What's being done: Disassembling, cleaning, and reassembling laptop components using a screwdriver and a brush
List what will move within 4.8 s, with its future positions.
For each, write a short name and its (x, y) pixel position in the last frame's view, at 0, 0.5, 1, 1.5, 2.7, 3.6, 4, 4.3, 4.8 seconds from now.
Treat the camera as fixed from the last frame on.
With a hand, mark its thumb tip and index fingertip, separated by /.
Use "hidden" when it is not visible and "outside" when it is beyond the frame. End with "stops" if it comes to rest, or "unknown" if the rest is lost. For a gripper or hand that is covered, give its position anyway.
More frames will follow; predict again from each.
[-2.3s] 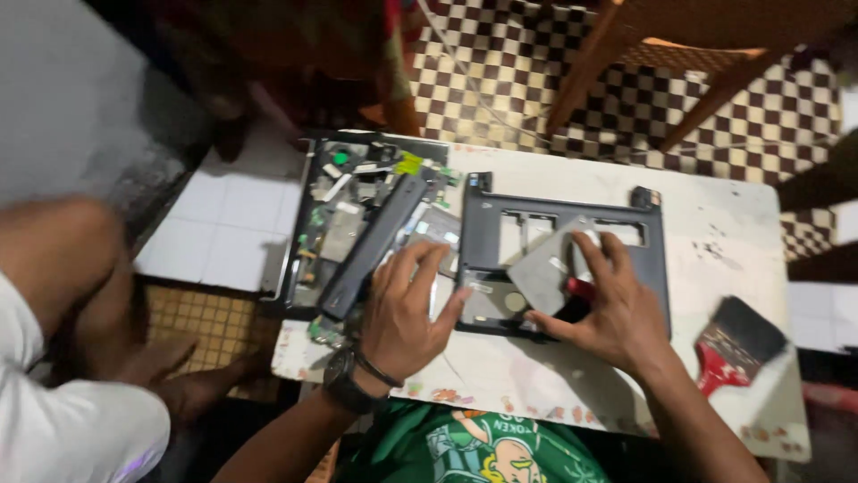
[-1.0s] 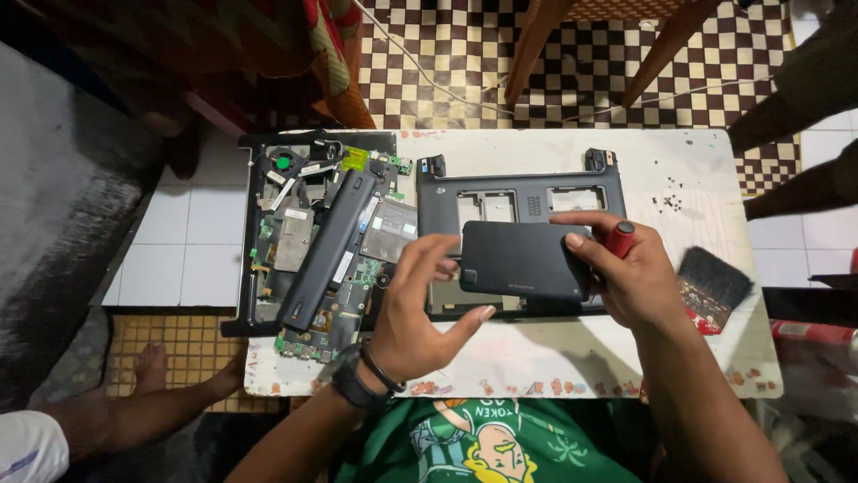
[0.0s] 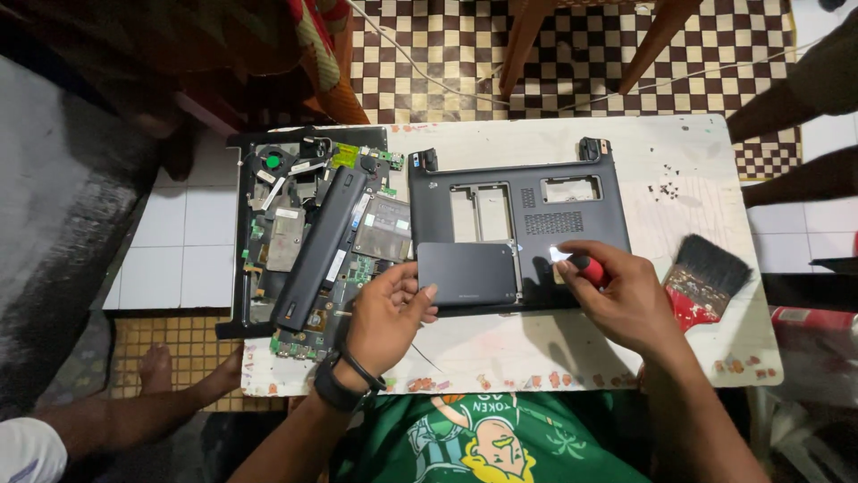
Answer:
black laptop cover panel: (466, 274) (463, 275) (492, 260) (494, 246) (500, 271) (472, 279) (471, 278) stops
red-handled screwdriver: (581, 266) (571, 268) (567, 228) (583, 227) (554, 237) (527, 241) (522, 241) (520, 244) (514, 252)
left hand: (432, 289)/(426, 268) (428, 291)/(422, 268) (444, 233)/(466, 201) (436, 261)/(436, 234) (414, 290)/(416, 277) (434, 319)/(413, 248) (436, 316)/(418, 252) (434, 314)/(418, 250) (434, 312)/(423, 245)
right hand: (564, 271)/(560, 250) (557, 271)/(553, 249) (519, 229)/(518, 194) (540, 227)/(540, 223) (521, 243)/(520, 238) (495, 247)/(492, 249) (493, 252)/(492, 253) (498, 259)/(494, 256) (501, 259)/(500, 240)

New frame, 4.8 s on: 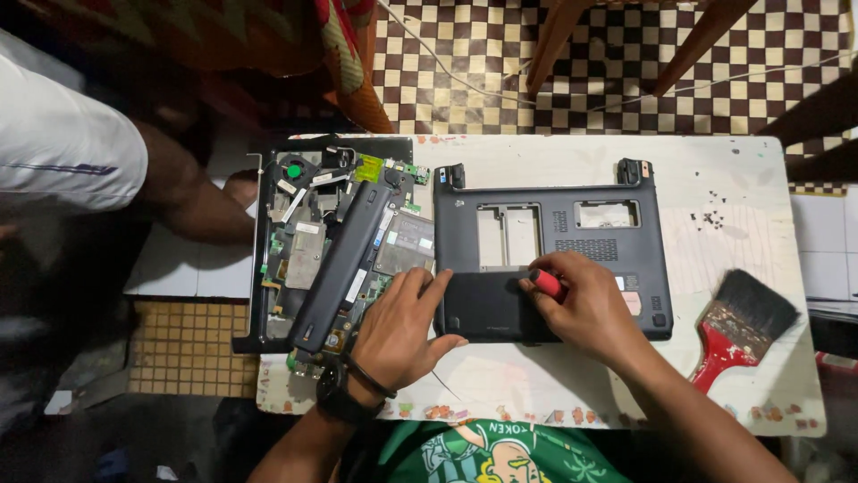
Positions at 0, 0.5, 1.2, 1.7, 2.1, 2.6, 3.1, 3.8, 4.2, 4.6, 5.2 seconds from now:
black laptop cover panel: (492, 305) (490, 300) (485, 302) (483, 304) (484, 303) (487, 303) (491, 303) (493, 293) (494, 278) (529, 286) (529, 286)
red-handled screwdriver: (544, 283) (539, 291) (542, 303) (535, 304) (543, 304) (549, 309) (565, 315) (649, 261) (650, 228) (591, 214) (579, 220)
black laptop bottom case: (552, 258) (552, 258) (552, 258) (552, 258) (552, 258) (552, 258) (552, 258) (551, 252) (553, 237) (556, 229) (556, 229)
left hand: (456, 342)/(448, 272) (465, 338)/(447, 267) (458, 334)/(442, 274) (454, 336)/(439, 276) (464, 338)/(453, 271) (465, 336)/(450, 272) (463, 331)/(447, 270) (498, 319)/(528, 297) (506, 308)/(530, 282) (513, 304)/(533, 271) (511, 303)/(533, 271)
right hand: (530, 290)/(530, 269) (535, 301)/(533, 265) (517, 332)/(527, 272) (517, 338)/(519, 276) (529, 330)/(522, 278) (533, 340)/(534, 281) (561, 323)/(550, 273) (628, 261)/(618, 252) (632, 221)/(624, 212) (578, 208)/(579, 208) (566, 227)/(568, 199)

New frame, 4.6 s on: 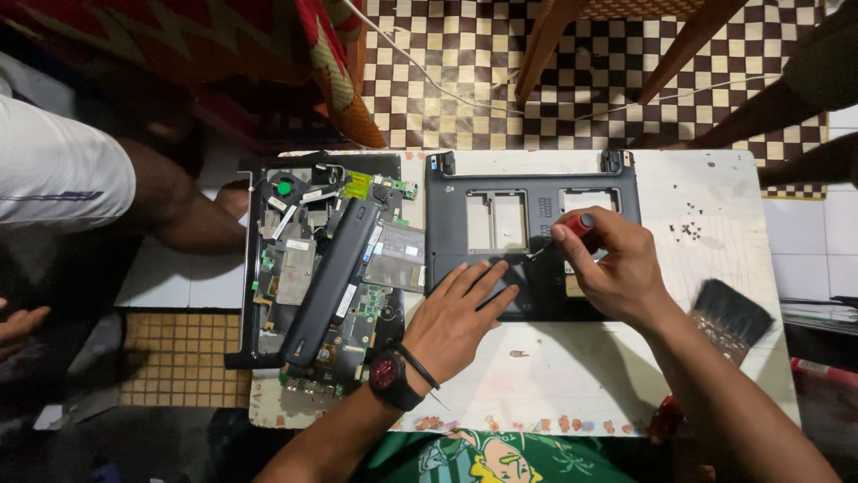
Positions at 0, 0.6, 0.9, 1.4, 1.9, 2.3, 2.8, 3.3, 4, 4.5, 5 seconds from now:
red-handled screwdriver: (568, 232) (556, 239) (554, 238) (554, 240) (538, 247) (537, 238) (544, 240) (544, 237) (541, 241) stops
left hand: (498, 318)/(516, 285) (496, 317)/(516, 285) (495, 317)/(515, 286) (499, 322)/(517, 286) (536, 278)/(530, 249) (527, 266)/(527, 256) stops
right hand: (556, 227)/(557, 226) (544, 245)/(545, 219) (560, 252)/(540, 219) (547, 252)/(558, 244) (538, 237)/(546, 230) (544, 257)/(552, 242) (552, 248)/(549, 247) (553, 240)/(558, 233) (549, 257)/(551, 246) (554, 250)/(560, 247) (550, 255)/(551, 249)

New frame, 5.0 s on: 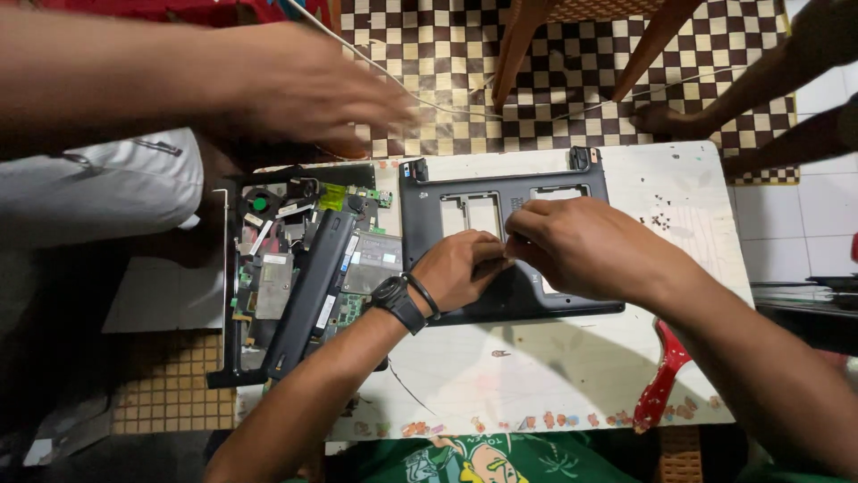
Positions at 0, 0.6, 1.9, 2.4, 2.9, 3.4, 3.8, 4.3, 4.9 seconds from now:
red-handled screwdriver: (512, 244) (536, 278) (533, 283) (521, 292) (521, 288) (527, 289) (531, 285) (530, 277) (531, 290)
left hand: (504, 270)/(508, 258) (496, 306)/(518, 256) (500, 303)/(518, 256) (502, 310)/(517, 258) (503, 310)/(516, 256) (503, 312)/(516, 257) (526, 309)/(521, 279) (520, 301)/(527, 293) (510, 311)/(523, 301)
right hand: (519, 253)/(520, 248) (536, 291)/(531, 276) (531, 294)/(527, 279) (538, 310)/(512, 295) (547, 303)/(514, 286) (530, 302)/(525, 287) (515, 295)/(545, 284) (532, 286)/(543, 279) (514, 309)/(558, 290)

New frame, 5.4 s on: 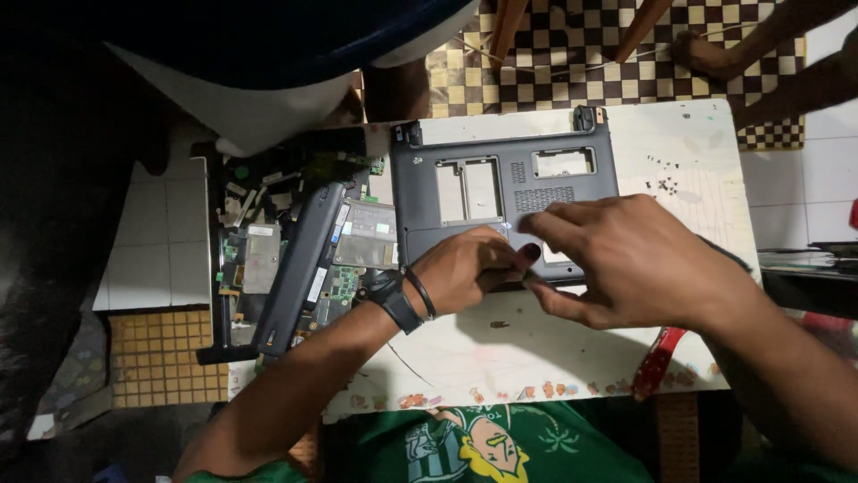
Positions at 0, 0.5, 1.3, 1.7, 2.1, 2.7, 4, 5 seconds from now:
red-handled screwdriver: (526, 256) (526, 257) (524, 256) (519, 269) (512, 276) (516, 266) (522, 213) (512, 219)
left hand: (517, 275)/(527, 270) (508, 273)/(516, 268) (518, 272)/(522, 270) (463, 274)/(497, 258) (483, 280)/(494, 262) (489, 287)/(489, 260) (485, 285)/(492, 255) (496, 324)/(466, 256)
right hand: (535, 294)/(528, 232) (528, 270)/(520, 256) (525, 269)/(514, 250) (526, 280)/(525, 273) (525, 298)/(523, 283) (521, 285)/(534, 270) (531, 223)/(519, 206) (521, 220)/(508, 214)

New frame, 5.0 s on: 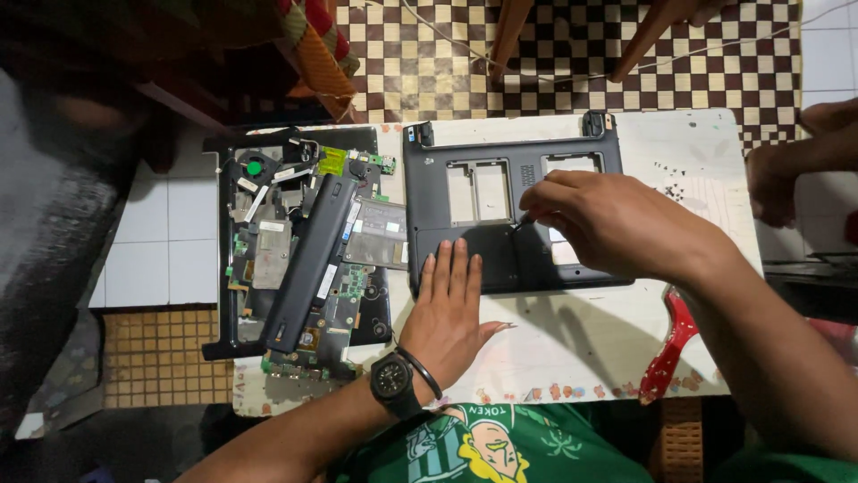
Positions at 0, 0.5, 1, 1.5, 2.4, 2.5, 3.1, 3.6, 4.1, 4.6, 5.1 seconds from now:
red-handled screwdriver: (528, 217) (528, 218) (649, 197) hidden hidden hidden hidden hidden hidden hidden hidden
red paintbrush with black bristles: (681, 317) (681, 317) (681, 317) (681, 317) (683, 321) (687, 325) (532, 358) (509, 230) (445, 219) (419, 202) (423, 230)
left hand: (506, 324)/(478, 255) (512, 329)/(478, 255) (509, 330)/(479, 256) (510, 331)/(480, 255) (509, 331)/(479, 256) (509, 331)/(479, 256) (508, 331)/(480, 257) (511, 331)/(478, 255) (494, 341)/(465, 271) (489, 343)/(464, 275) (484, 343)/(458, 290)
right hand: (538, 218)/(524, 212) (536, 223)/(535, 217) (641, 207)/(648, 186) (701, 306)/(690, 276) (671, 363)/(659, 318) (680, 362)/(672, 319) (581, 319)/(554, 304) (555, 234)/(545, 197) (498, 208)/(462, 198) (439, 184)/(439, 183) (466, 223)/(453, 220)

